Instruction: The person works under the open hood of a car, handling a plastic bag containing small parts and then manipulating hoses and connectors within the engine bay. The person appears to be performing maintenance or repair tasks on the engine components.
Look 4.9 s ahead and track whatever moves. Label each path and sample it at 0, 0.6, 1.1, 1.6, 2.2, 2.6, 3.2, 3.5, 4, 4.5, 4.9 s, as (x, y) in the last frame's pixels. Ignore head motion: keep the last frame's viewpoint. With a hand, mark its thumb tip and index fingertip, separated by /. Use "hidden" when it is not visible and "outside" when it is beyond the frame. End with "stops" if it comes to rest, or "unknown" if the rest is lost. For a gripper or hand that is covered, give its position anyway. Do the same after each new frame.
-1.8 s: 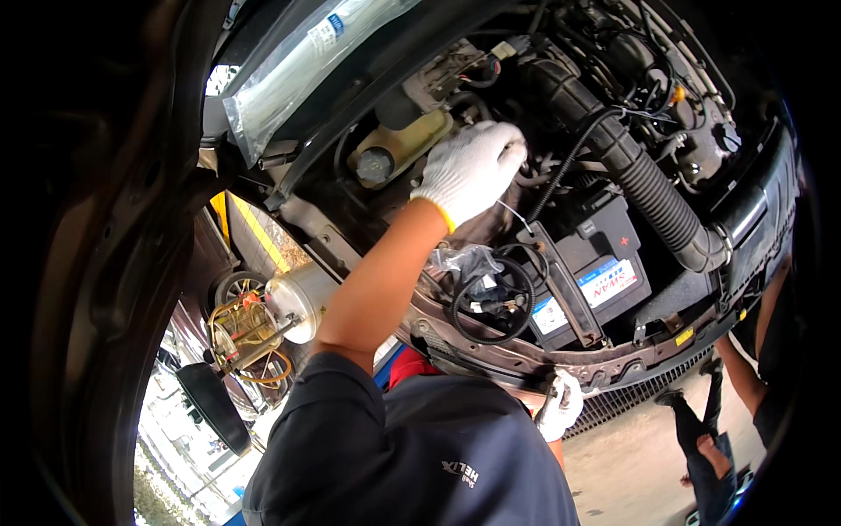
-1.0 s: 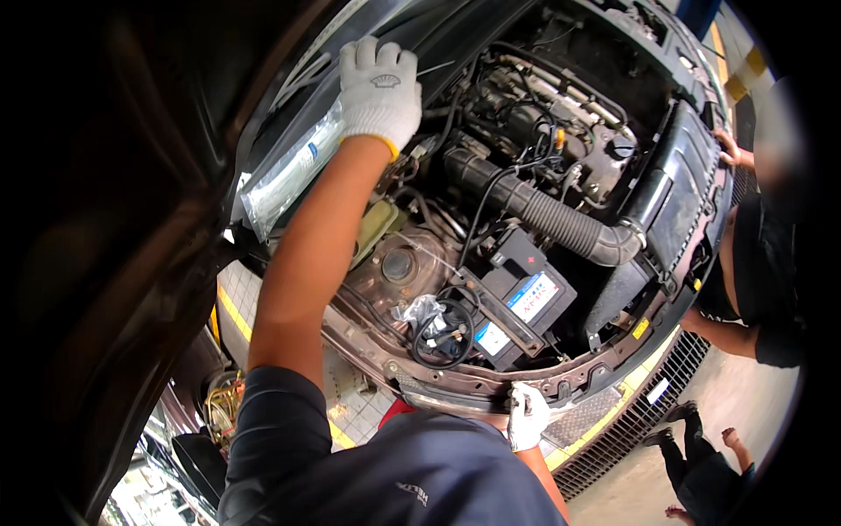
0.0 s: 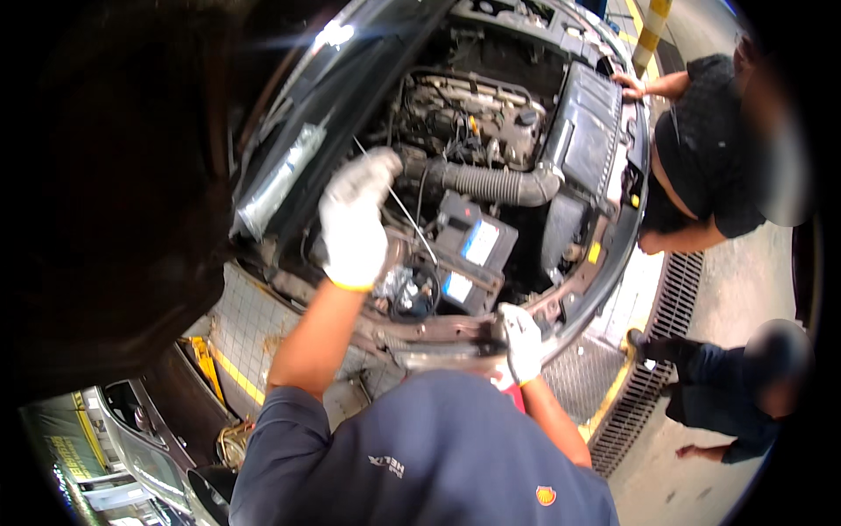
white zip tie: (398, 201) (437, 338) (479, 307) (439, 266) (394, 294) hidden hidden hidden (421, 320) (440, 310) (431, 307)
coiled black cable with plastic-wrapped end: (410, 289) (410, 289) (410, 279) (392, 272) (382, 272) (387, 282) (383, 285) (377, 284) (384, 283) stops
left hand: (388, 177)/(394, 164) (426, 328)/(428, 317) (422, 305)/(415, 300) (368, 271)/(361, 265) (363, 269)/(368, 263) (366, 274)/(378, 267) (361, 296)/(368, 284) (388, 310)/(391, 304) (400, 304)/(408, 297) (404, 303)/(411, 297) (405, 301)/(412, 291)
right hand: (504, 322)/(500, 312) (443, 359)/(438, 358) (484, 333)/(479, 334) (461, 291)/(456, 296) (396, 300)/(398, 291) (413, 309)/(419, 299) (405, 299)/(412, 293) (415, 296)/(416, 295) (446, 334)/(444, 330) (467, 326)/(469, 327) (453, 314)/(453, 315)

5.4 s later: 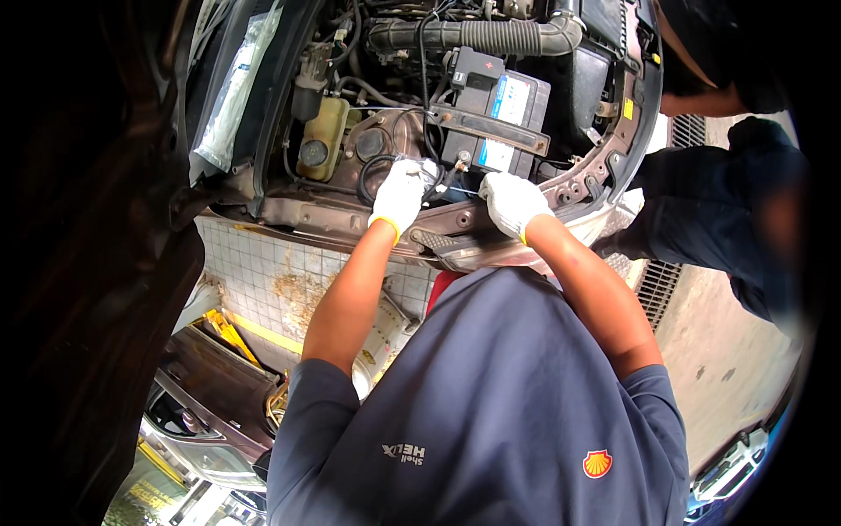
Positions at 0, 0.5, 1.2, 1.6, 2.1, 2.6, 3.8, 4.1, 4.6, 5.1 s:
white zip tie: (459, 189) (450, 196) (453, 186) (447, 187) (445, 187) (440, 189) (446, 188) (442, 191) (448, 181) (447, 183)
left hand: (415, 180)/(415, 173) (425, 184)/(424, 181) (416, 182)/(419, 175) (424, 182)/(423, 174) (408, 186)/(408, 179) (423, 172)/(426, 173) (435, 177)/(440, 170) (437, 181)/(442, 173) stops
right hand: (490, 192)/(488, 193) (474, 191)/(472, 191) (481, 186)/(477, 186) (467, 184)/(467, 185) (464, 186)/(466, 182) (453, 202)/(443, 203) (454, 192)/(450, 193) (453, 192)/(447, 192) (459, 188)/(453, 169) (461, 192)/(451, 172)

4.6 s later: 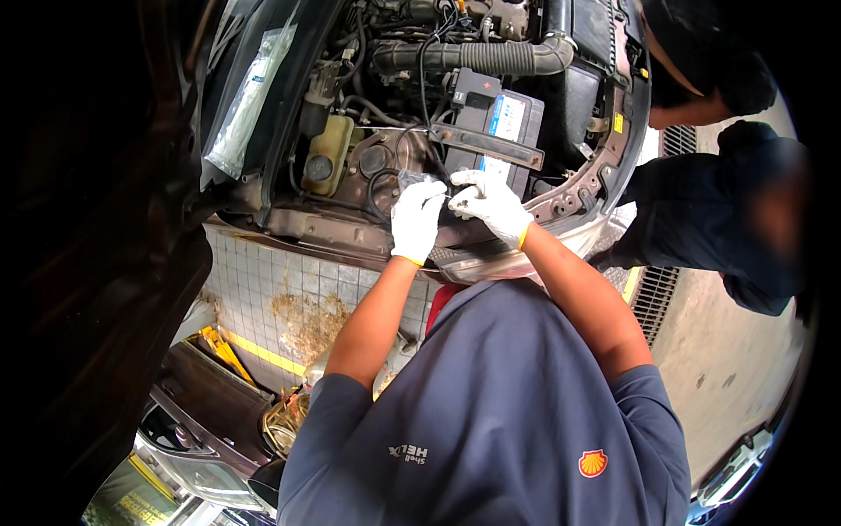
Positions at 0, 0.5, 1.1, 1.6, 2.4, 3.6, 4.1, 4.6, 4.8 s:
white zip tie: (448, 196) (447, 198) (447, 198) (448, 198) (454, 195) (442, 203) (446, 204) (445, 210) (441, 216)
right hand: (459, 203)/(453, 184) (461, 207)/(451, 188) (461, 208)/(450, 190) (454, 205)/(446, 193) (453, 207)/(459, 212) (445, 227)/(445, 221) (442, 223)/(439, 230) (444, 213)/(439, 227) (434, 235)/(432, 243)

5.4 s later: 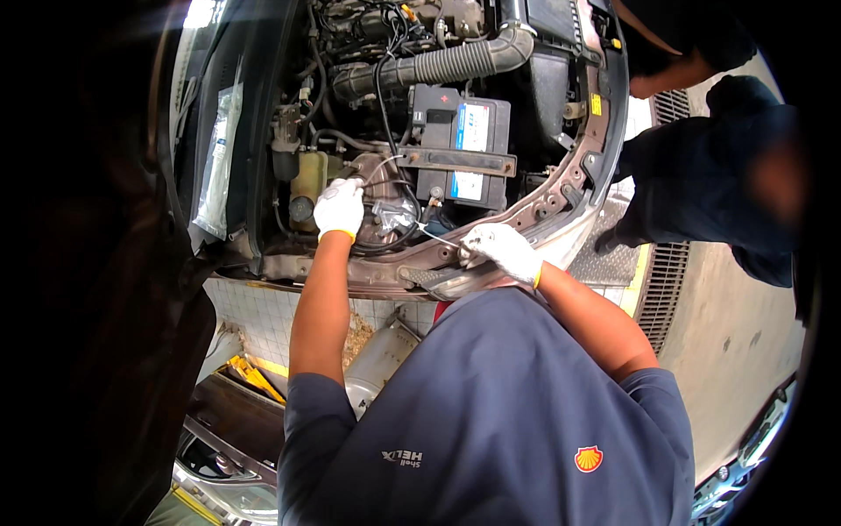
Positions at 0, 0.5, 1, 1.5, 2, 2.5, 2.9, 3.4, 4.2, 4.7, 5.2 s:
white zip tie: (440, 238) (440, 238) (417, 249) stops
white zip tie: hidden hidden hidden hidden hidden hidden hidden hidden hidden (439, 116) (441, 33)
left hand: (361, 187)/(359, 181) (391, 185)/(386, 176) (384, 242)/(371, 210) (385, 223)/(393, 212) (392, 265)/(390, 245) (368, 276)/(353, 266) (302, 225)/(284, 212) (231, 95)/(217, 96) outside (410, 88)/(414, 80) (363, 40)/(346, 32)
right hand: (470, 243)/(466, 253) (473, 233)/(467, 246) (520, 223)/(511, 225) (529, 233)/(522, 240) (520, 211)/(513, 215) (529, 197)/(525, 193) (522, 179)/(521, 177) (523, 185)/(522, 182) (524, 186)/(523, 184) (455, 140)/(442, 140) (465, 55)/(463, 52)

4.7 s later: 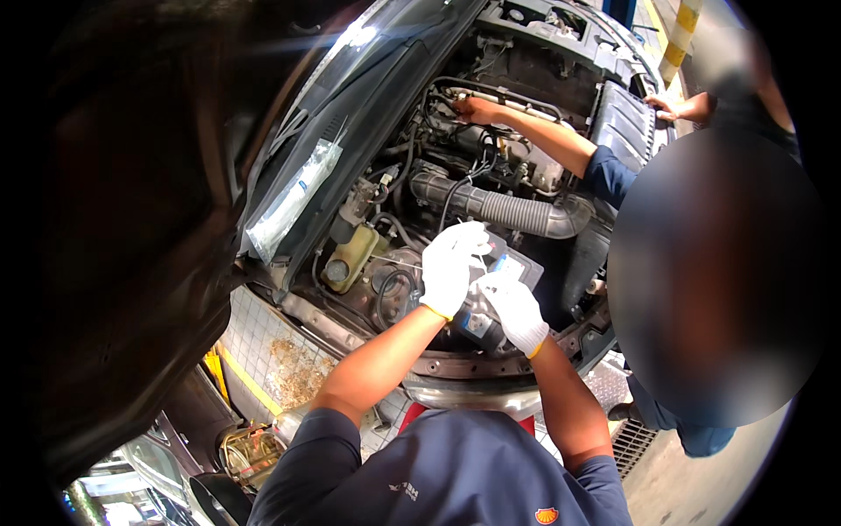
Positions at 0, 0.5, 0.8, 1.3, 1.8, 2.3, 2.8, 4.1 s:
white zip tie: (481, 264) (520, 180) (527, 163) (447, 119) (457, 165) (468, 153) (476, 158) (467, 163)
looped black hose: (476, 139) (469, 151) (459, 146) (447, 147) (439, 144) (440, 136) stops
left hand: (469, 233)/(476, 224) (455, 152)/(445, 136) (431, 154)/(425, 149) (437, 162)/(430, 159) (437, 157)/(422, 136) (466, 152)/(466, 162) (466, 148)/(459, 145) (468, 173)/(469, 170)
right hand: (484, 289)/(474, 282) (529, 211)/(528, 206) (533, 196)/(527, 192) (464, 134)/(464, 130) (482, 172)/(476, 164) (487, 170)/(482, 171) (493, 164)/(491, 165) (470, 161)/(477, 161)

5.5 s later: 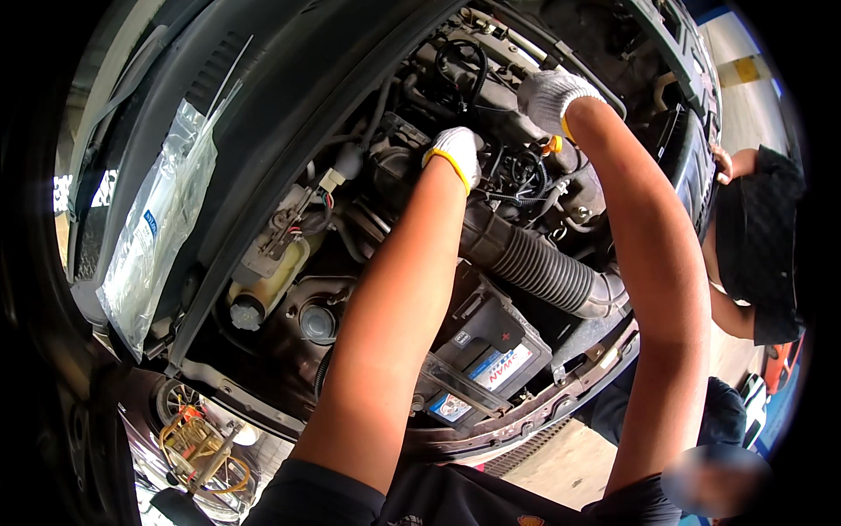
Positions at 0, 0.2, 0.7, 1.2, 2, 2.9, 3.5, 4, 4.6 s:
white zip tie: (499, 124) (500, 134) (497, 143) (499, 131) (510, 124) (493, 144) hidden hidden hidden
looped black hose: (461, 68) (463, 70) (460, 69) (463, 68) (460, 70) (454, 70) (446, 67) (446, 67) (439, 68)
left hand: (468, 165)/(474, 148) (466, 166)/(474, 146) (465, 159)/(473, 148) (471, 169)/(478, 147) (461, 160)/(470, 148) (461, 162)/(470, 150) (445, 169)/(446, 159) (438, 175)/(438, 161) (436, 168)/(445, 149)
right hand: (543, 114)/(536, 109) (535, 120)/(538, 118) (526, 123)/(521, 124) (527, 113)/(522, 109) (550, 113)/(543, 111) (519, 132)/(509, 129) (497, 135)/(492, 133) (502, 141)/(502, 141) (501, 142)/(488, 143)

